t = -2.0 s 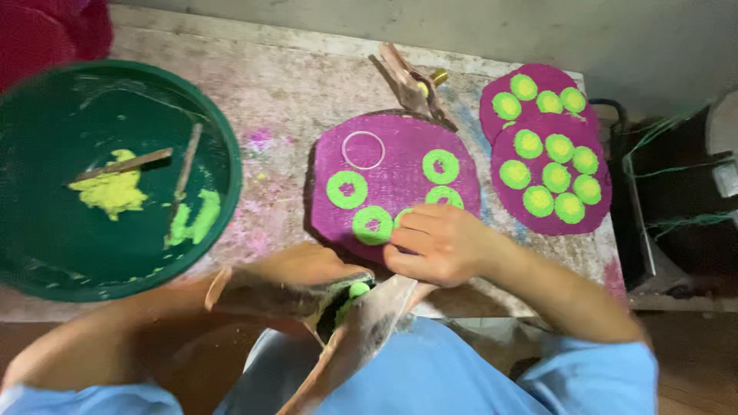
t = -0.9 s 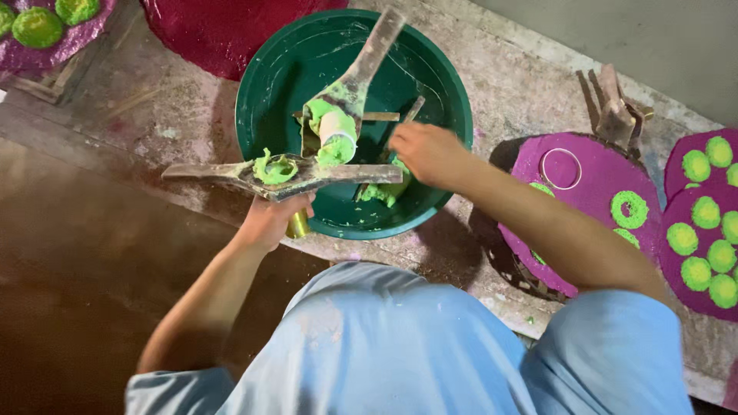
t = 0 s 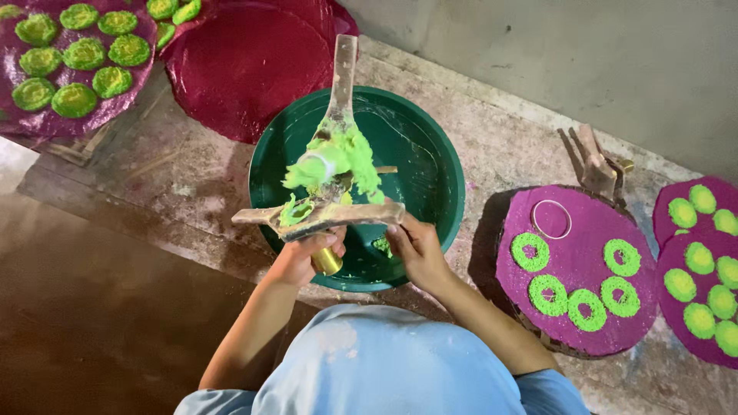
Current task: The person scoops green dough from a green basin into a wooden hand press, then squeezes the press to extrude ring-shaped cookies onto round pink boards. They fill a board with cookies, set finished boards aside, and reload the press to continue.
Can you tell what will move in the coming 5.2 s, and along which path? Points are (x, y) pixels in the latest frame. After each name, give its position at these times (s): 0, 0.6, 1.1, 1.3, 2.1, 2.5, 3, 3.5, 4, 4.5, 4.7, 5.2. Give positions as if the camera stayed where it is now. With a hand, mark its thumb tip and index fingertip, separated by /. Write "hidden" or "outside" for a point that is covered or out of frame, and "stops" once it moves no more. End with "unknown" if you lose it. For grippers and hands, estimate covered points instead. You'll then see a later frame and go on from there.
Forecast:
dark wooden hand press with green dough: (317, 190) (311, 202) (277, 188) (341, 210) (298, 159) (301, 165) (317, 202) (321, 188) (278, 146) (472, 249) (511, 292) (621, 333)
thin spatula with green dough: (378, 205) (429, 217) (415, 236) (377, 215) (358, 224) (365, 212) (361, 216) (364, 208) (362, 220) (404, 201) (422, 193) (422, 193)
left hand: (329, 241)/(334, 224) (309, 250)/(312, 237) (304, 208)/(272, 167) (344, 226)/(336, 177) (313, 172)/(288, 145) (313, 174)/(286, 142) (328, 213)/(323, 181) (319, 199)/(311, 156) (300, 162)/(266, 128) (429, 293)/(445, 268) (474, 317)/(479, 284) (591, 354)/(612, 341)
right hand: (393, 226)/(384, 200) (451, 231)/(429, 208) (424, 241)/(404, 231) (405, 229)/(398, 221) (381, 234)/(364, 207) (379, 220)/(364, 200) (386, 227)/(381, 214) (387, 223)/(383, 209) (387, 236)/(374, 216) (565, 239)/(535, 160) (607, 317)/(579, 233) (673, 413)/(682, 317)

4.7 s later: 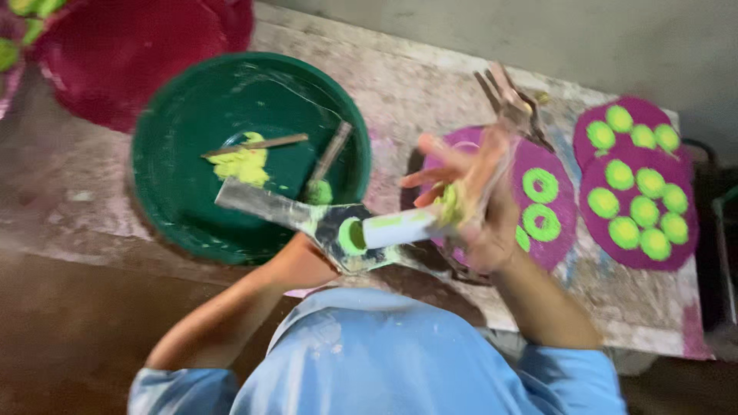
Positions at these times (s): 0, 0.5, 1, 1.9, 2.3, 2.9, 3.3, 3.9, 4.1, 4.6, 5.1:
dark wooden hand press with green dough: (392, 231) (504, 251) (599, 241) (490, 217) (492, 175) (486, 165) (461, 170) (581, 188) (585, 194) (597, 212) (623, 235)
thin white ring mold: (464, 157) (464, 157) (464, 157) (464, 157) (464, 157) (464, 157) (464, 157) (447, 198) (446, 199) (446, 199) (463, 190)
left hand: (374, 265)/(374, 231) (486, 277)/(505, 261) (455, 150)/(454, 136) (434, 146)/(464, 140) (424, 118)/(435, 111) (411, 112)/(428, 114) (390, 111)/(406, 118) (437, 213)/(446, 208) (439, 217)/(445, 212) (430, 195)/(444, 175) (455, 214)/(467, 155)
right hand: (459, 233)/(435, 157) (543, 313)/(547, 223) (592, 302)/(560, 257) (544, 252)/(498, 260) (533, 192)/(519, 235) (512, 184)/(513, 207) (487, 187)/(486, 213) (623, 215)/(570, 223) (635, 230)/(567, 221) (639, 250)/(573, 237) (661, 279)/(586, 250)

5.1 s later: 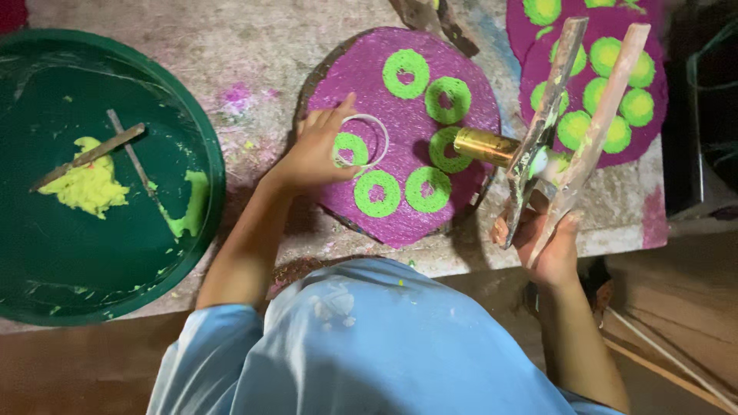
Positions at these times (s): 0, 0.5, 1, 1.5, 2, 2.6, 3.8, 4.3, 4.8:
dark wooden hand press with green dough: (548, 161) (514, 173) (411, 128) (425, 116) (425, 122) (486, 99) outside (16, 313) (4, 279)
thin spatula with green dough: (138, 168) (138, 168) (138, 168) (138, 168) (138, 168) (138, 168) (138, 168) (138, 168) (153, 188)
thin white ring mold: (362, 141) (405, 150) (401, 150) (401, 150) (401, 150) (403, 150) (365, 109) stops
left hand: (357, 174)/(351, 96) (409, 148)/(412, 85) (304, 50)/(337, 70) (337, 44)/(349, 66) (336, 58)/(349, 80) (405, 180)/(396, 115) (227, 398)/(245, 369) (52, 339)/(94, 311) (36, 273)/outside
right hand: (586, 214)/(511, 184) (546, 216)/(500, 217) (447, 145)/(466, 183) (451, 135)/(466, 137) (453, 137)/(471, 151) (519, 155)/(491, 138) outside/(332, 374) (10, 188)/outside (98, 180)/(90, 173)

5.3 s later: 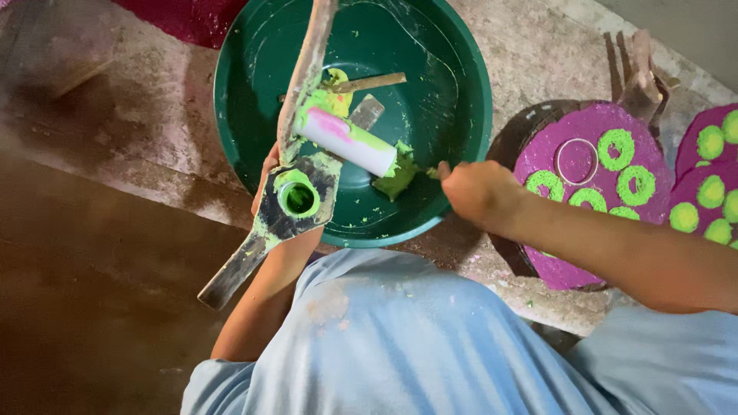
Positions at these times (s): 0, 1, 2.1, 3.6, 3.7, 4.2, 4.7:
dark wooden hand press with green dough: (302, 179) (361, 161) (264, 95) (566, 286) (577, 301) (620, 291) (714, 294)
thin spatula with green dough: (431, 173) (422, 143) (406, 96) (391, 117) stops
round pink board with green rings: (590, 194) (590, 194) (590, 194) (590, 194) (590, 194) (590, 194) (563, 196)
left hand: (285, 156)/(292, 123) (365, 175)/(352, 123) (309, 101)/(285, 48) (503, 304)/(518, 273) (516, 312)/(523, 287) (616, 322)/(634, 292) (554, 135)/(560, 109)
right hand: (456, 186)/(446, 167) (478, 177)/(457, 161) (473, 164)/(450, 115) (707, 318)/outside (668, 343)/outside (644, 338)/(601, 268) (704, 327)/(654, 276)

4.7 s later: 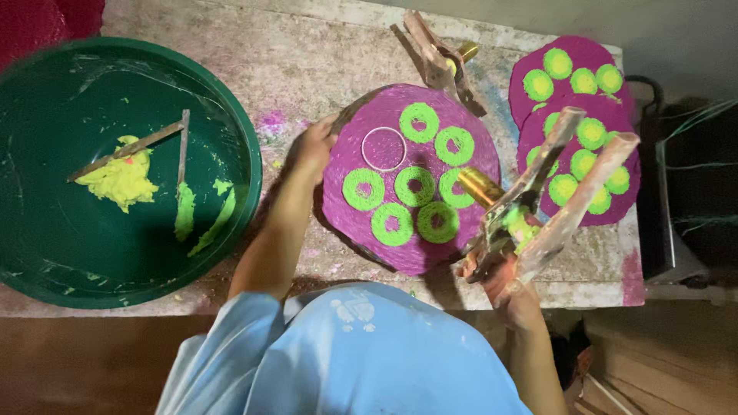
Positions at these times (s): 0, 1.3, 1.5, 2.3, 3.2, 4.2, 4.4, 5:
dark wooden hand press with green dough: (521, 228) (371, 135) (361, 139) (364, 141) (571, 251) (521, 266) (512, 269) (512, 269)
light wooden hand press with yellow dough: (444, 65) (444, 65) (444, 65) (444, 65) (444, 65) (443, 65) (459, 52) (419, 189)
thin white ring mold: (384, 149) (384, 149) (384, 149) (384, 149) (368, 166) (295, 244) (304, 230) (289, 243)
left hand: (345, 128)/(345, 103) (281, 78)/(305, 90) (278, 88)/(299, 99) (288, 87)/(304, 100) (363, 194)/(363, 137) (318, 253)/(295, 210) (331, 237)/(321, 202) (327, 119)/(351, 138)
right hand: (513, 266)/(480, 229) (418, 157)/(430, 196) (401, 159)/(415, 194) (401, 158)/(415, 182) (551, 272)/(552, 275) (443, 90)/(467, 51) (460, 69)/(486, 50) (456, 205)/(459, 239)

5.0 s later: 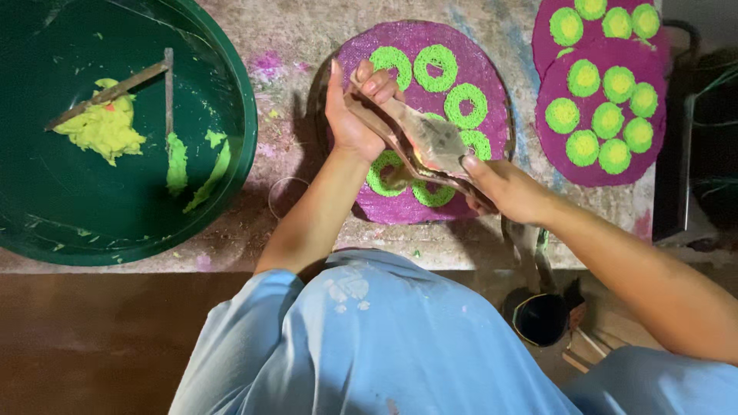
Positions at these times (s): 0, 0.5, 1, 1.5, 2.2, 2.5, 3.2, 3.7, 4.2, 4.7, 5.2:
light wooden hand press with yellow dough: (429, 144) (418, 137) (400, 94) (404, 67) (419, 31) (375, 12) (167, 402) outside outside outside outside
flat wooden spatula with yellow dough: (108, 95) (108, 95) (108, 95) (108, 95) (108, 95) (108, 95) (108, 95) (108, 95) (108, 95) (155, 71) (141, 139)
left hand: (330, 60)/(357, 83) (323, 50)/(352, 77) outside/(327, 23) outside outside outside outside/(129, 393) outside outside outside outside
right hand: (470, 161)/(470, 198) (451, 160)/(451, 178) (428, 110)/(424, 115) (439, 88)/(426, 109) (437, 42)/(438, 48) (407, 48)/(383, 42) (195, 405)/(231, 349) outside (18, 73)/outside (143, 69)/(151, 67) (142, 160)/(151, 156)

